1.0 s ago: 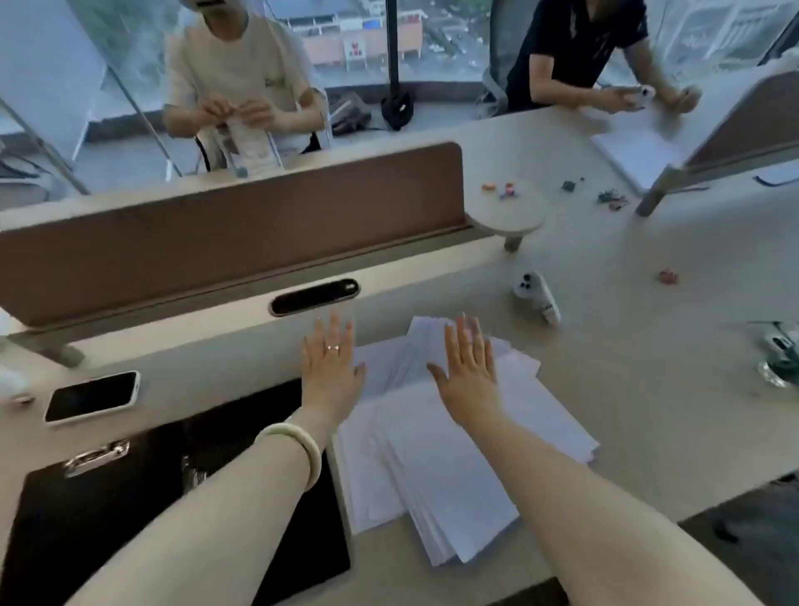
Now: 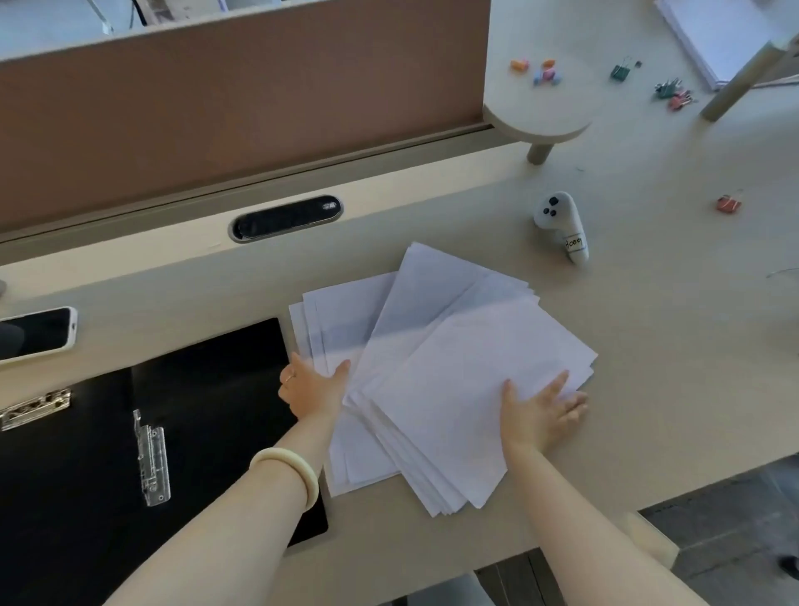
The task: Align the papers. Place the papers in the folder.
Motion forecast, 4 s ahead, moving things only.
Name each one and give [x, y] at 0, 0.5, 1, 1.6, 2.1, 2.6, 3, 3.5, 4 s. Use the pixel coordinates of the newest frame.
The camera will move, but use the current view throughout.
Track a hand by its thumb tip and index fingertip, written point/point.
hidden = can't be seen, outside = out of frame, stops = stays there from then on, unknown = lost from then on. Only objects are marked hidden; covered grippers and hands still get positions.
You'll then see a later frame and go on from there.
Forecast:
stack of white papers: [437, 377] [388, 385] [392, 407] [375, 395] [385, 395] [383, 358] [230, 441] [208, 453] [216, 449]
left hand: [346, 360]/[291, 354] [343, 369]/[320, 364] [348, 404]/[339, 377] [317, 404]/[313, 384] [327, 442]/[323, 405] [330, 441]/[338, 427] [198, 493]/[202, 489] [166, 516]/[173, 515] [115, 417]/[118, 403]
right hand: [508, 383]/[568, 378] [432, 332]/[476, 301] [423, 373]/[435, 356] [432, 377]/[436, 373] [447, 408]/[455, 393] [455, 407]/[443, 399] [328, 443]/[322, 447] [289, 455]/[298, 445] [281, 451]/[308, 409]

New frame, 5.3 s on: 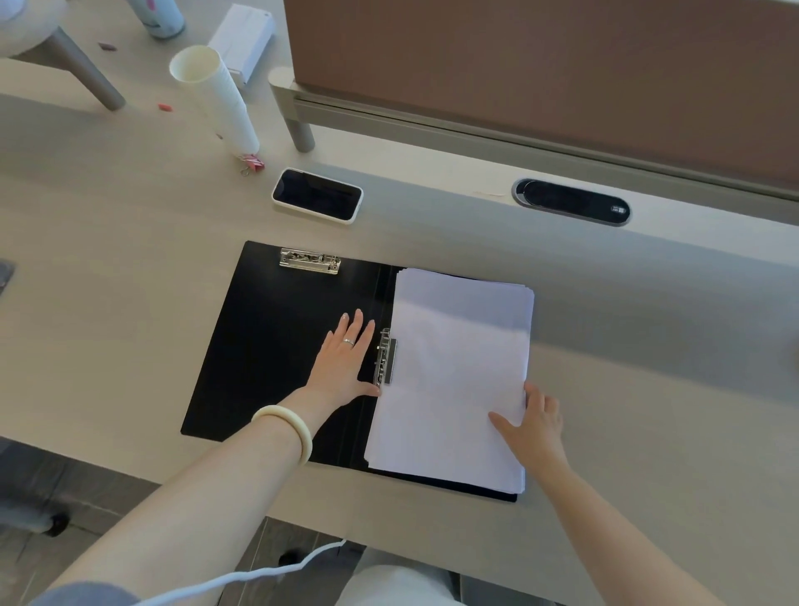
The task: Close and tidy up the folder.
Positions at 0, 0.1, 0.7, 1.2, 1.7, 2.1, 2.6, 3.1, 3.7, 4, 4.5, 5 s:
stack of white papers: [454, 377] [455, 379] [452, 378] [457, 380] hidden hidden hidden [595, 325] [637, 299] hidden hidden hidden
black clip folder: [356, 372] [356, 372] [365, 362] [360, 371] [453, 379] [452, 379] [461, 382] [557, 365] [581, 364] [691, 398] [702, 374] [688, 369]
left hand: [381, 385]/[369, 316] [381, 387]/[369, 317] [265, 369]/[204, 357] [194, 341]/[250, 355] [425, 459]/[441, 410] [396, 419]/[383, 373] [399, 408]/[389, 383] [469, 395]/[460, 383] [500, 395]/[492, 379] [621, 403]/[596, 374] [650, 388]/[654, 339] [652, 426]/[655, 370]
right hand: [492, 416]/[522, 390] [492, 416]/[521, 389] [489, 422]/[524, 395] [507, 415]/[516, 402] [494, 468]/[507, 414] [475, 485]/[485, 430] [526, 447]/[549, 406] [641, 430]/[644, 419] [664, 443]/[672, 426] [783, 456]/outside [755, 413]/outside [716, 429]/[735, 380]

